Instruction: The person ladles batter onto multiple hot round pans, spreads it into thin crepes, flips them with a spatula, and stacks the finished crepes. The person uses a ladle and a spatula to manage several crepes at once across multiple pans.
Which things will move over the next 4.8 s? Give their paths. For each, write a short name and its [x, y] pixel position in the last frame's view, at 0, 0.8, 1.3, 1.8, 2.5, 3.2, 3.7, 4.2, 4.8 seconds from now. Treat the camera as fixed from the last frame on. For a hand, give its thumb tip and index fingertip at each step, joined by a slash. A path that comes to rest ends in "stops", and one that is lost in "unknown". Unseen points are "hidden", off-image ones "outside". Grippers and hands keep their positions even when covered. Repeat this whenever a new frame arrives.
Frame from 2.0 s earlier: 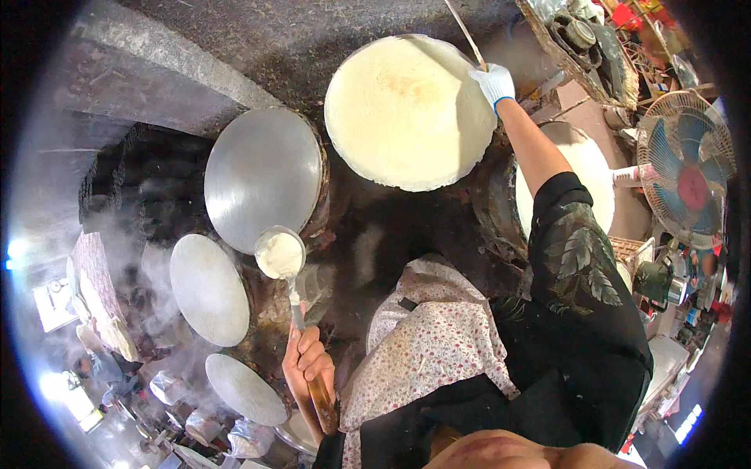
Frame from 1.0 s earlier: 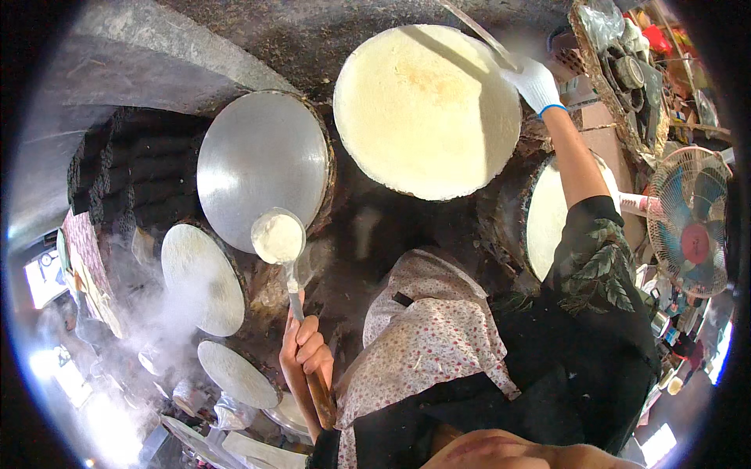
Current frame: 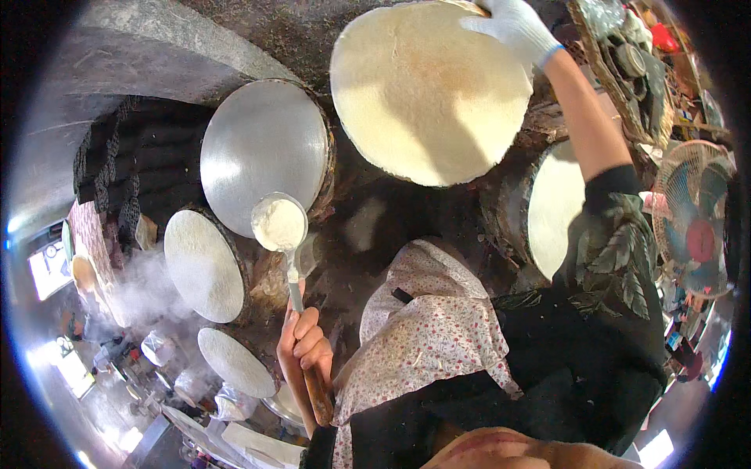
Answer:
metal ladle with wooden handle: [293, 276] [329, 242] [334, 236] [339, 242] [325, 256] [256, 191] [242, 192] [240, 216] [236, 210]
long narrow spatula with wrapped handle: [469, 7] [584, 165] [607, 238] [499, 254] [310, 187] [268, 216] [252, 213] [251, 240] [245, 236]
large golden cooked crepe: [429, 94] [611, 263] [570, 314] [570, 314] [570, 314] [570, 314] hidden hidden hidden
left hand: [290, 315]/[301, 283] [318, 270]/[329, 249] [313, 265]/[335, 242] [316, 267]/[341, 248] [317, 267]/[331, 263] [252, 216]/[262, 207] [235, 216]/[248, 208] [238, 242]/[252, 231] [234, 236]/[247, 229]
right hand: [467, 23]/[481, 19] [665, 261]/[670, 255] [603, 265]/[606, 263] [506, 281]/[511, 278] [374, 253]/[356, 224] [316, 38]/[314, 10] outside [285, 68]/[283, 65] [463, 15]/[476, 18]

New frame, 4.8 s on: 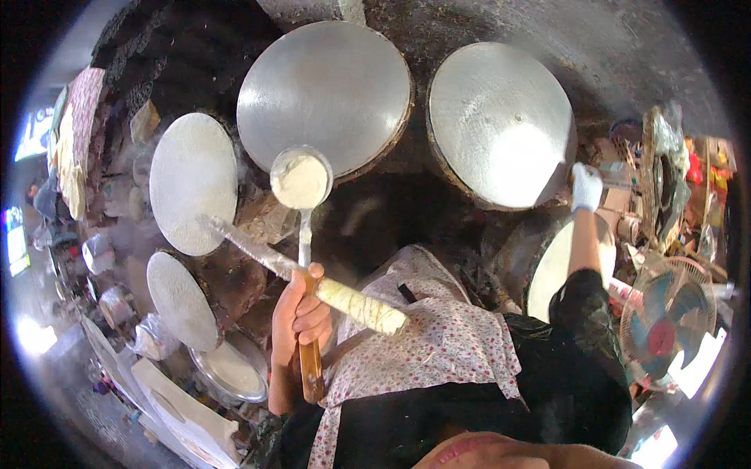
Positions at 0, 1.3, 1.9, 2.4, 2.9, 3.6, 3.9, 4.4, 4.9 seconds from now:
metal ladle with wooden handle: [305, 240] [246, 307] [238, 289] [255, 291] [244, 288] [271, 330] [273, 290] [304, 250] [222, 331]
long narrow spatula with wrapped handle: [305, 279] [257, 332] [244, 319] [257, 317] [249, 309] [276, 299] [296, 246] [318, 234] [259, 293]
left hand: [289, 271]/[312, 273] [242, 335]/[252, 326] [231, 313]/[245, 315] [244, 309]/[257, 312] [238, 302]/[249, 303] [273, 343]/[269, 329] [286, 291]/[271, 289] [307, 250]/[311, 255] [215, 340]/[232, 342]
right hand: [577, 165]/[580, 170] [265, 63]/[272, 53] [389, 184]/[390, 181] [629, 99]/[637, 86] [448, 124]/[458, 95] [308, 304]/[286, 288] [329, 244]/[317, 235] [344, 233]/[337, 226] [292, 288]/[267, 281]

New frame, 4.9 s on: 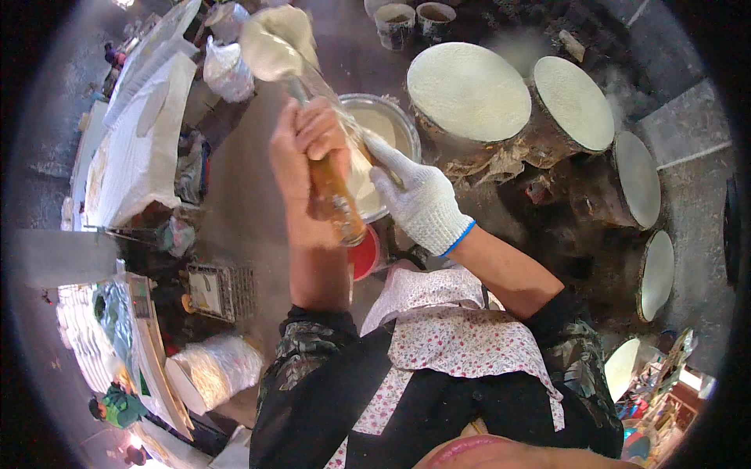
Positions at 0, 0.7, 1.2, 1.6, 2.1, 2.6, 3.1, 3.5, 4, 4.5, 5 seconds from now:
metal ladle with wooden handle: [303, 100] [292, 154] [522, 96] [647, 168] [636, 205] [654, 153] [628, 149] [621, 143] [615, 132] [618, 137] [617, 147]
long narrow spatula with wrapped handle: [358, 138] [408, 98] [595, 165] [648, 255] [625, 248] [629, 215] [641, 206] [641, 213] [637, 205] [637, 181] [644, 203]
left hand: [284, 95]/[292, 116] [287, 160]/[283, 170] [511, 92]/[511, 94] [644, 162]/[649, 168] [626, 206]/[637, 205] [649, 161]/[655, 150] [620, 152]/[624, 148] [613, 148]/[614, 143] [606, 140]/[609, 133] [609, 147]/[612, 136] [613, 162]/[612, 147]
right hand: [379, 177]/[376, 145] [432, 159]/[434, 126] [581, 214]/[589, 198] [633, 272]/[639, 268] [607, 257]/[615, 259] [615, 210]/[618, 219] [631, 207]/[631, 215] [632, 212]/[634, 215] [629, 205]/[632, 210] [629, 196]/[632, 197] [638, 208]/[638, 209]

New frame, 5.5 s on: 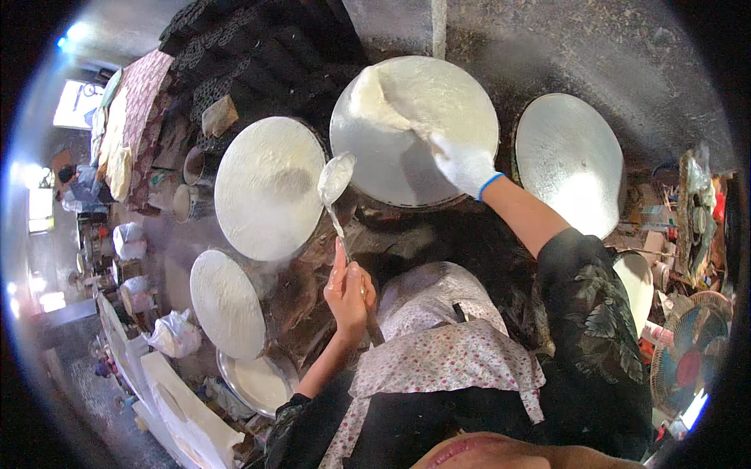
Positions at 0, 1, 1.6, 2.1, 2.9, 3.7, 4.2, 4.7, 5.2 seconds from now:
metal ladle with wooden handle: [337, 225] [312, 163] [363, 229] [184, 267] [237, 245] [284, 230] [306, 197] [349, 211] [295, 239]
long narrow spatula with wrapped handle: [417, 127] [431, 160] [471, 175] [336, 170] [413, 205] [453, 210] [438, 162] [402, 195] [396, 226]
left hand: [353, 267]/[336, 241] [325, 196]/[314, 173] [368, 272]/[362, 242] [220, 306]/[193, 265] [256, 286]/[240, 250] [295, 282]/[283, 243] [306, 230]/[304, 199] [343, 212]/[351, 207] [278, 253]/[307, 239]
right hand: [448, 155]/[443, 141] [461, 166]/[448, 152] [507, 204]/[497, 179] [336, 205]/[342, 174] [407, 230]/[411, 202] [427, 235]/[443, 217] [439, 202]/[446, 186] [412, 231]/[419, 213] [412, 263]/[420, 243]

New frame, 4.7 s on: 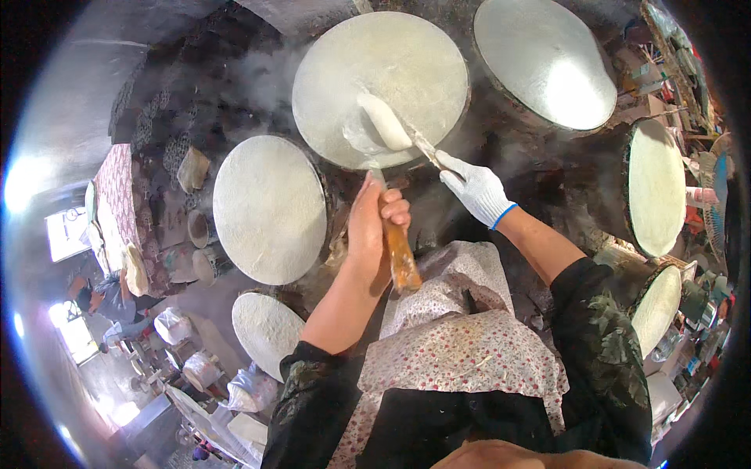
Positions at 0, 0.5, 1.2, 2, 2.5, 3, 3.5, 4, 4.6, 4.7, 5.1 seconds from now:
metal ladle with wooden handle: [378, 176] [336, 221] [329, 203] [579, 82] [545, 43] [509, 58] [477, 69] [483, 76] [501, 87] [506, 88] [499, 99]
long narrow spatula with wrapped handle: [420, 143] [428, 175] [438, 183] [604, 151] [581, 141] [571, 86] [593, 103] [553, 72] [579, 71] [546, 64] [537, 58]
left hand: [373, 179]/[378, 172] [325, 245]/[350, 215] [313, 209]/[337, 193] [577, 80]/[576, 86] [540, 61]/[538, 45] [503, 84]/[500, 64] [475, 104]/[473, 81] [482, 118]/[476, 89] [512, 138]/[500, 106] [517, 140]/[505, 108] [514, 150]/[498, 119]
right hand: [446, 173]/[444, 154] [460, 204]/[459, 182] [458, 207]/[446, 199] [595, 194]/[602, 172] [568, 166]/[577, 160] [571, 121]/[576, 111] [580, 114]/[584, 108] [563, 98]/[563, 89] [575, 97]/[571, 87] [567, 96]/[561, 83] [564, 92]/[553, 76]

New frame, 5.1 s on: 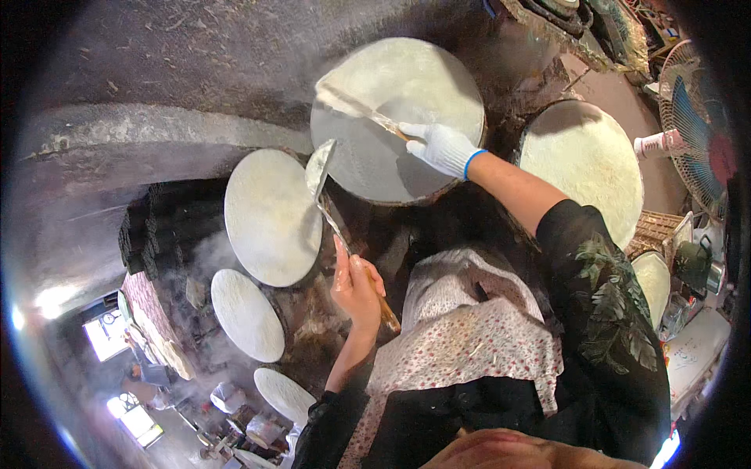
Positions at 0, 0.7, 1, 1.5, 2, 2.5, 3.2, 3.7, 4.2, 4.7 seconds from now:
metal ladle with wooden handle: [330, 219] [335, 232] [338, 238] [300, 188] [332, 209] [280, 236] [284, 267] [329, 273] [370, 273] [383, 275]
long narrow spatula with wrapped handle: [381, 121] [393, 109] [390, 93] [371, 143] [402, 156] [429, 163] [380, 176] [433, 192] [465, 155] [453, 204]
left hand: [353, 261]/[336, 237] [359, 269]/[341, 247] [359, 275]/[342, 254] [320, 211]/[304, 194] [351, 238]/[336, 219] [317, 264]/[292, 233] [304, 292]/[309, 272] [343, 294]/[351, 288] [387, 299]/[394, 296] [402, 300]/[408, 298]
right hand: [422, 141]/[411, 124] [423, 124]/[417, 112] [416, 130]/[411, 118] [414, 146]/[402, 134] [449, 166]/[432, 153] [440, 201]/[438, 169] [398, 199]/[396, 168] [437, 211]/[434, 185] [476, 199]/[473, 176] [474, 208]/[467, 182]

